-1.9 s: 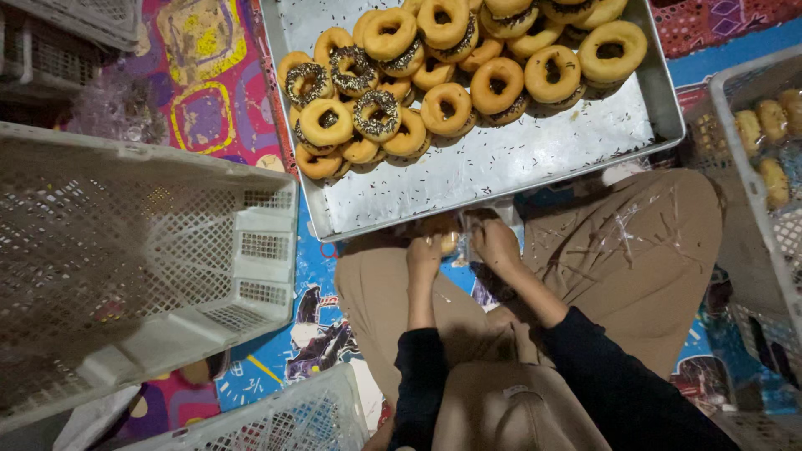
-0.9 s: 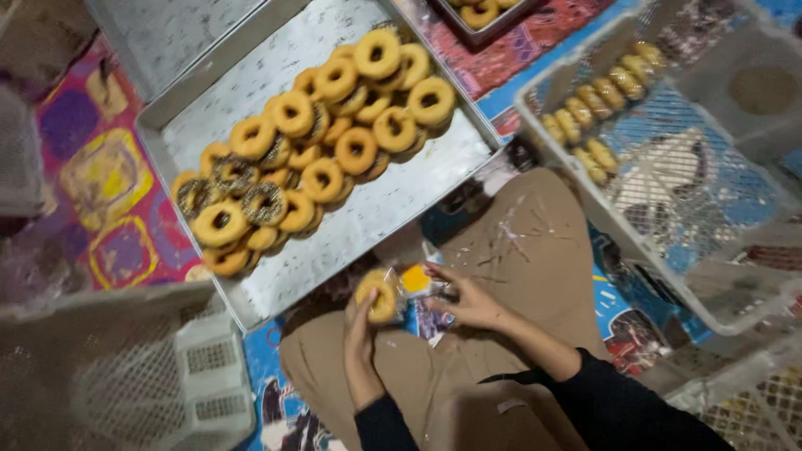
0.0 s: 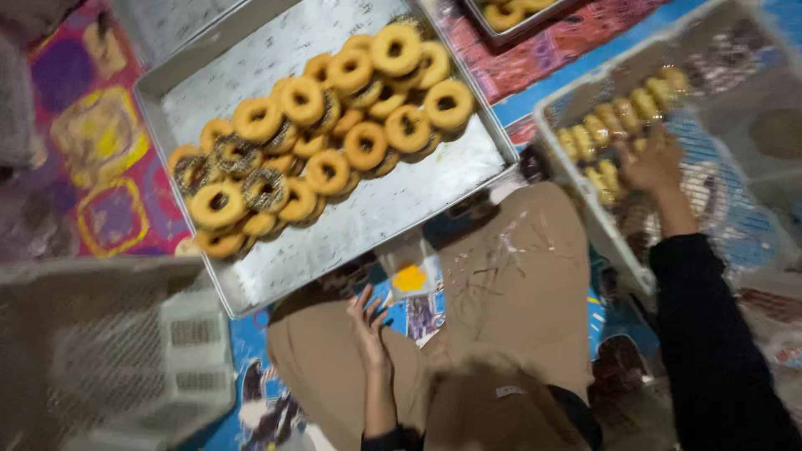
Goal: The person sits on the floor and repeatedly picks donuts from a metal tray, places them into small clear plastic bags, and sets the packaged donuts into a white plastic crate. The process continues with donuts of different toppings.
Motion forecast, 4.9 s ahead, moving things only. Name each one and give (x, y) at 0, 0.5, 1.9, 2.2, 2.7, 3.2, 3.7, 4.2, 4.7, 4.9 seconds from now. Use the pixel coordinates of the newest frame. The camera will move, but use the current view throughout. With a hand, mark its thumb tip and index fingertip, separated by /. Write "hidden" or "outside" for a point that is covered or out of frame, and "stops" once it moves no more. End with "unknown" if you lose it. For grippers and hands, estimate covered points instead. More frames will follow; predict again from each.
chocolate sprinkle donut: (264, 189) (264, 189) (253, 214) (335, 337) (378, 308) (395, 329) (377, 343) (369, 350) (358, 385) (326, 326)
clear bag with yellow logo: hidden (406, 279) (265, 375) (294, 326) (370, 299) (401, 342) (376, 348) (368, 354) (357, 387) (325, 330)
left hand: (350, 309)/(361, 292) (415, 298)/(385, 286) (224, 399)/(232, 379) (249, 349)/(256, 326) (361, 307)/(355, 280) (389, 374)/(383, 368) (362, 394)/(351, 386) (356, 401)/(344, 405) (312, 356)/(312, 354) (299, 366)/(299, 366)
right hand: (615, 140)/(659, 114) (401, 268)/(397, 241) (239, 248)/(221, 209) (318, 376)/(315, 282) (370, 345)/(357, 311) (397, 373)/(380, 358) (374, 407)/(364, 393) (377, 406)/(365, 394) (385, 376)/(364, 333) (341, 333)/(347, 335)

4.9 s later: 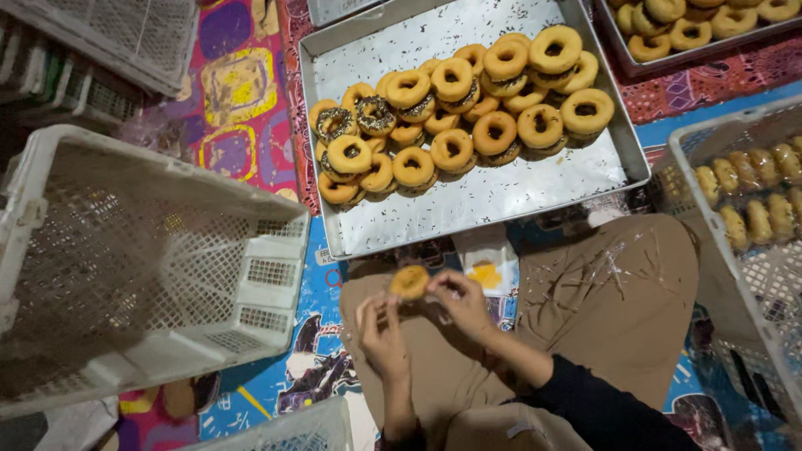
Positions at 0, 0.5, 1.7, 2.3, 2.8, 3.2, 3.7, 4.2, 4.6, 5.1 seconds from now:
chocolate sprinkle donut: (410, 282) (423, 262) (429, 260) (429, 260) (429, 260) (429, 260) (429, 260) (429, 260) (429, 260) hidden
pale golden donut with sprinkled side: (350, 154) (350, 154) (333, 163) (388, 293) (398, 303) (504, 372) (508, 344) (443, 333) (412, 325) (428, 259)
clear bag with yellow logo: (410, 284) (423, 265) (429, 260) (429, 260) (429, 260) (429, 260) (429, 260) (429, 260) (429, 260) hidden
clear bag with yellow logo: hidden (473, 273) (319, 320) (336, 301) (385, 315) (505, 389) (510, 356) (444, 329) (412, 328) (428, 258)
left hand: (391, 304)/(389, 305) (409, 269)/(402, 272) (305, 319)/(310, 310) (324, 301)/(332, 280) (403, 303)/(386, 274) (486, 338)/(482, 331) (490, 366)/(486, 357) (420, 283)/(418, 286) (392, 324)/(392, 334) (435, 259)/(421, 259)
right hand: (432, 287)/(434, 292) (481, 260)/(491, 252) (338, 199)/(333, 169) (392, 313)/(403, 243) (419, 336)/(413, 294) (506, 328)/(491, 293) (501, 370)/(495, 354) (474, 327)/(455, 297) (450, 301)/(452, 315) (483, 256)/(483, 252)

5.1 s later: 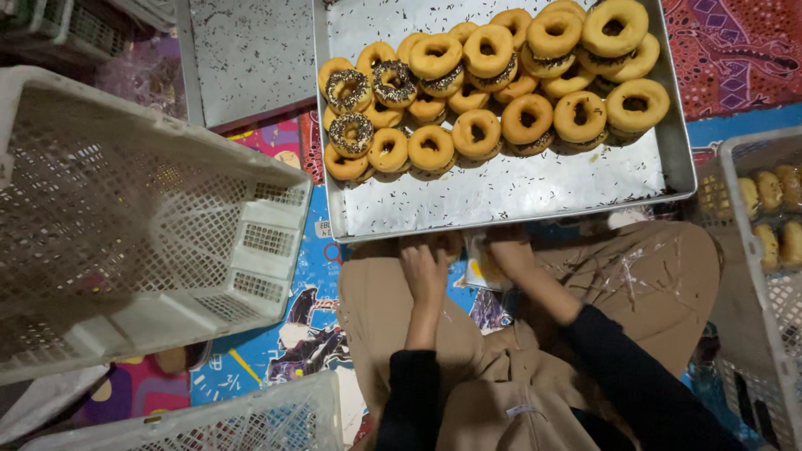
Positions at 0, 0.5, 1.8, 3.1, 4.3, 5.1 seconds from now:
golden donut with chocolate specks: (580, 115) (580, 115) (441, 253) (488, 339) (419, 300) (467, 260)
clear bag with yellow logo: (482, 263) (502, 257) (447, 281) (517, 397) (421, 306) (474, 259)
left hand: (445, 248)/(430, 247) (448, 292)/(455, 253) (442, 270)/(433, 235) (485, 398)/(489, 390) (400, 307)/(396, 309) (453, 239)/(452, 255)
right hand: (494, 247)/(495, 242) (492, 325)/(496, 270) (494, 303)/(484, 269) (525, 392)/(516, 376) (437, 296)/(438, 303) (457, 258)/(463, 242)

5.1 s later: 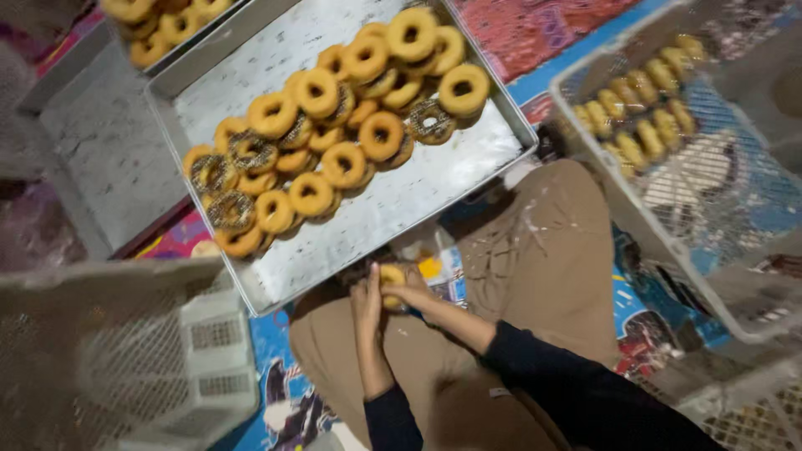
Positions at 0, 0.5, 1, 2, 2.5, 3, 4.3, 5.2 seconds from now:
golden donut with chocolate specks: (391, 284) (743, 75) (700, 88) (688, 120) stops
large pale donut with sprinkled side: (464, 89) (464, 89) (464, 89) (464, 89) (462, 98) (448, 207) (434, 346) (412, 417)
clear bag with yellow logo: (391, 284) (743, 75) (700, 88) (688, 120) stops
clear bag with yellow logo: hidden hidden hidden (417, 271) (334, 323) (339, 279) (423, 346) (409, 425)
left hand: (374, 270)/(383, 282) (433, 287)/(450, 267) (407, 289)/(406, 282) (441, 286)/(448, 276) (318, 325)/(302, 310) (310, 292)/(316, 277) (381, 341)/(390, 302) (397, 434)/(392, 425)
right hand: (382, 286)/(385, 267) (710, 94)/(788, 34) (680, 98)/(706, 80) (436, 290)/(424, 273) (446, 135)/(422, 104) (458, 239)/(450, 187) (435, 366)/(419, 355) (477, 299)/(454, 289)

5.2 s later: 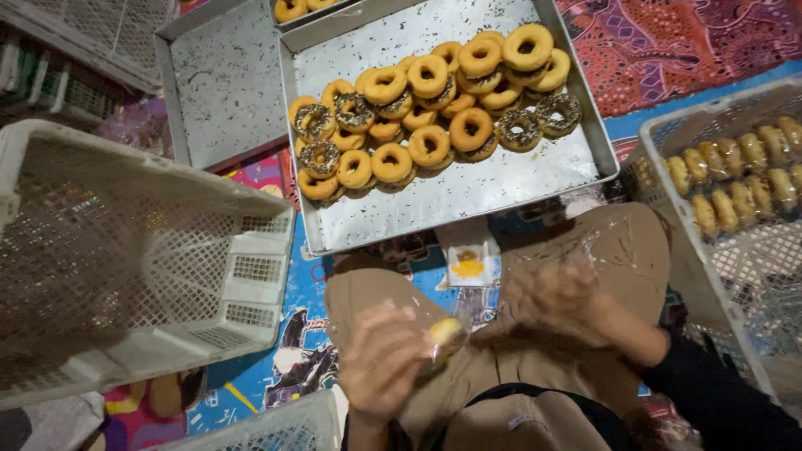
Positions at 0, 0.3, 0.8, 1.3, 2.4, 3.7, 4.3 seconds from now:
large pale donut with sprinkled side: (441, 340) (419, 325) (392, 292) (411, 249) hidden (410, 273) hidden
browned donut with sprinkled side: (471, 129) (471, 129) (471, 129) (471, 129) (461, 229) (474, 312) (390, 266)
clear bag with yellow logo: (441, 340) (422, 318) (393, 298) (411, 250) hidden (410, 273) hidden
clear bag with yellow logo: hidden hidden hidden (453, 255) (390, 231) (474, 312) (391, 270)
left hand: (429, 342)/(425, 335) (395, 271)/(397, 276) (372, 295)/(369, 304) (442, 238)/(440, 236) (358, 224)/(370, 208) (456, 330)/(454, 321) (374, 283)/(372, 286)
right hand: (518, 279)/(500, 260) (464, 317)/(444, 284) (463, 267)/(477, 268) (460, 259)/(452, 250) (465, 246)/(476, 207) (478, 341)/(469, 328) (415, 268)/(414, 270)

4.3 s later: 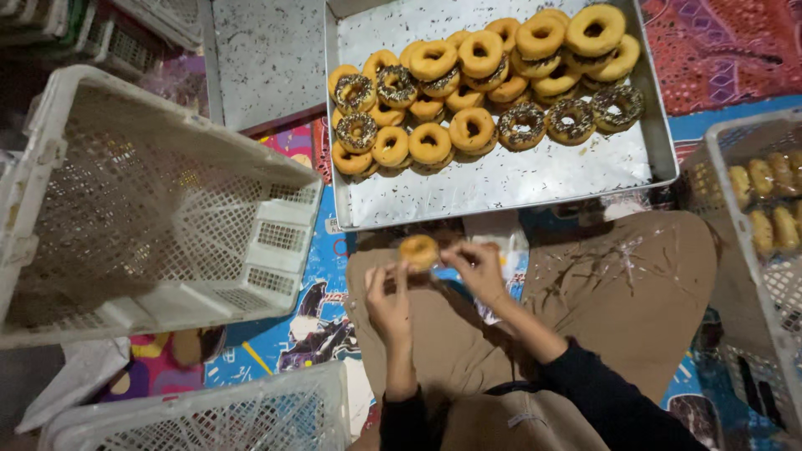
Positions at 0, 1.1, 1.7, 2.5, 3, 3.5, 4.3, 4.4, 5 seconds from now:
browned donut with sprinkled side: (419, 252) (443, 249) (443, 249) (443, 249) (443, 249) (443, 249) (443, 249) (443, 249) hidden
chocolate sprinkle donut: (356, 132) (356, 132) (341, 136) (443, 242) (574, 299) (551, 266) (427, 326) (443, 311) (455, 250)
clear bag with yellow logo: (420, 256) (443, 249) (443, 249) (443, 249) (443, 249) (443, 249) (443, 249) (443, 249) hidden
clear bag with yellow logo: hidden (495, 245) (293, 285) (436, 239) (578, 296) (557, 269) (429, 325) (446, 305) (455, 251)
left hand: (404, 268)/(401, 270) (533, 291)/(537, 262) (266, 290)/(277, 277) (442, 236)/(424, 206) (560, 296)/(539, 258) (550, 306)/(552, 295) (412, 265)/(416, 265) (425, 253)/(424, 255) (441, 248)/(420, 245)
right hand: (446, 256)/(444, 258) (504, 273)/(496, 254) (326, 155)/(344, 109) (482, 277)/(493, 220) (595, 281)/(593, 220) (590, 290)/(565, 282) (540, 286)/(525, 255) (472, 310)/(462, 262) (453, 253)/(471, 242)

